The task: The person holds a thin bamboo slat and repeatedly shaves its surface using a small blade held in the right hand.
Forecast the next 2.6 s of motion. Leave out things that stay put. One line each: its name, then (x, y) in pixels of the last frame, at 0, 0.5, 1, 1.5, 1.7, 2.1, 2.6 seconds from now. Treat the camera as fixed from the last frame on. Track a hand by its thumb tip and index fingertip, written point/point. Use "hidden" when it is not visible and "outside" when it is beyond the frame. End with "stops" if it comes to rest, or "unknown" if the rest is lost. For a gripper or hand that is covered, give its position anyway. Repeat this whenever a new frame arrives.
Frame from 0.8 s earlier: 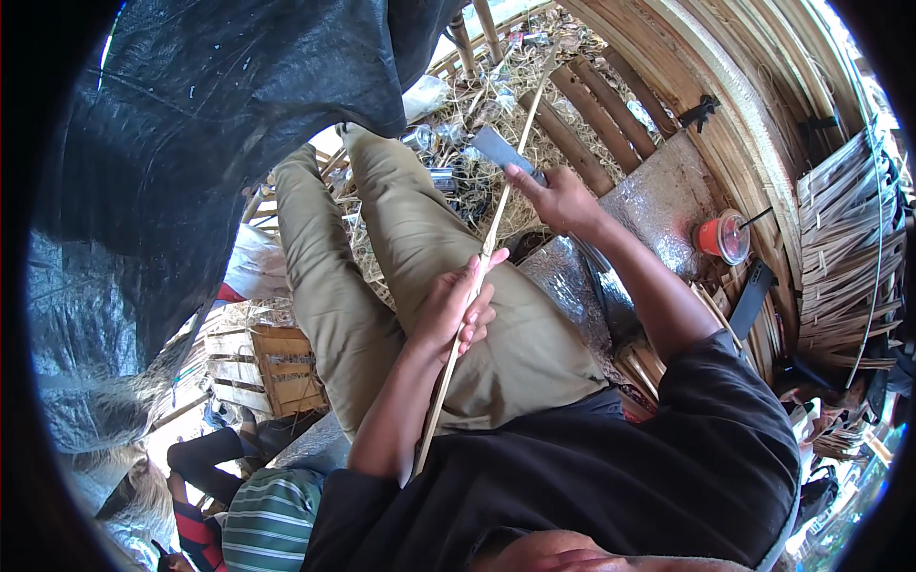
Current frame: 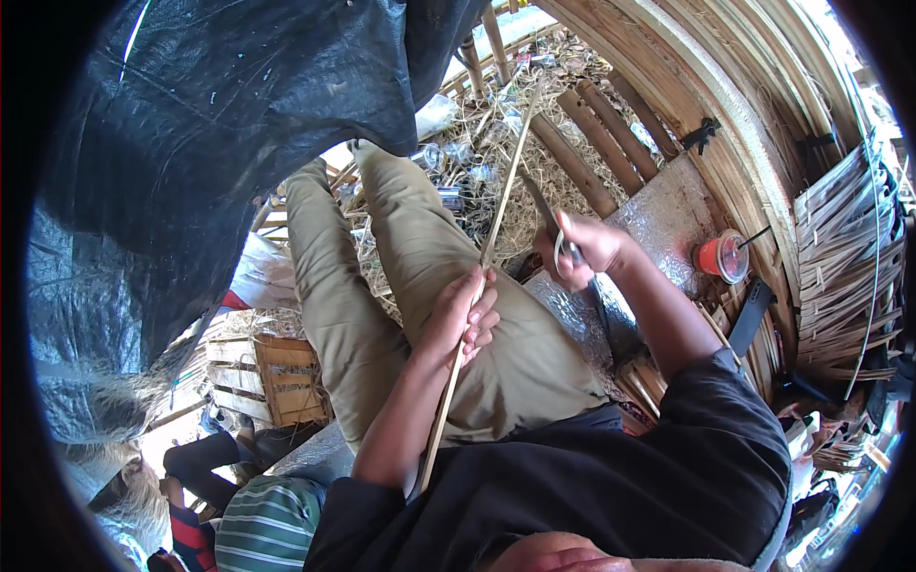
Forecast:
metal knife: (554, 229) (533, 188) (518, 200) (505, 228) (499, 230) (502, 236) (507, 268)
left hand: (476, 268)/(495, 281) (481, 280)/(493, 298) (487, 281)/(497, 300) (482, 275)/(496, 294) stops
right hand: (552, 205)/(567, 261) (533, 177)/(551, 213) (521, 189)/(545, 227) (515, 200)/(531, 243) (501, 216)/(518, 249) (500, 220)/(523, 254) (491, 234)/(521, 284)

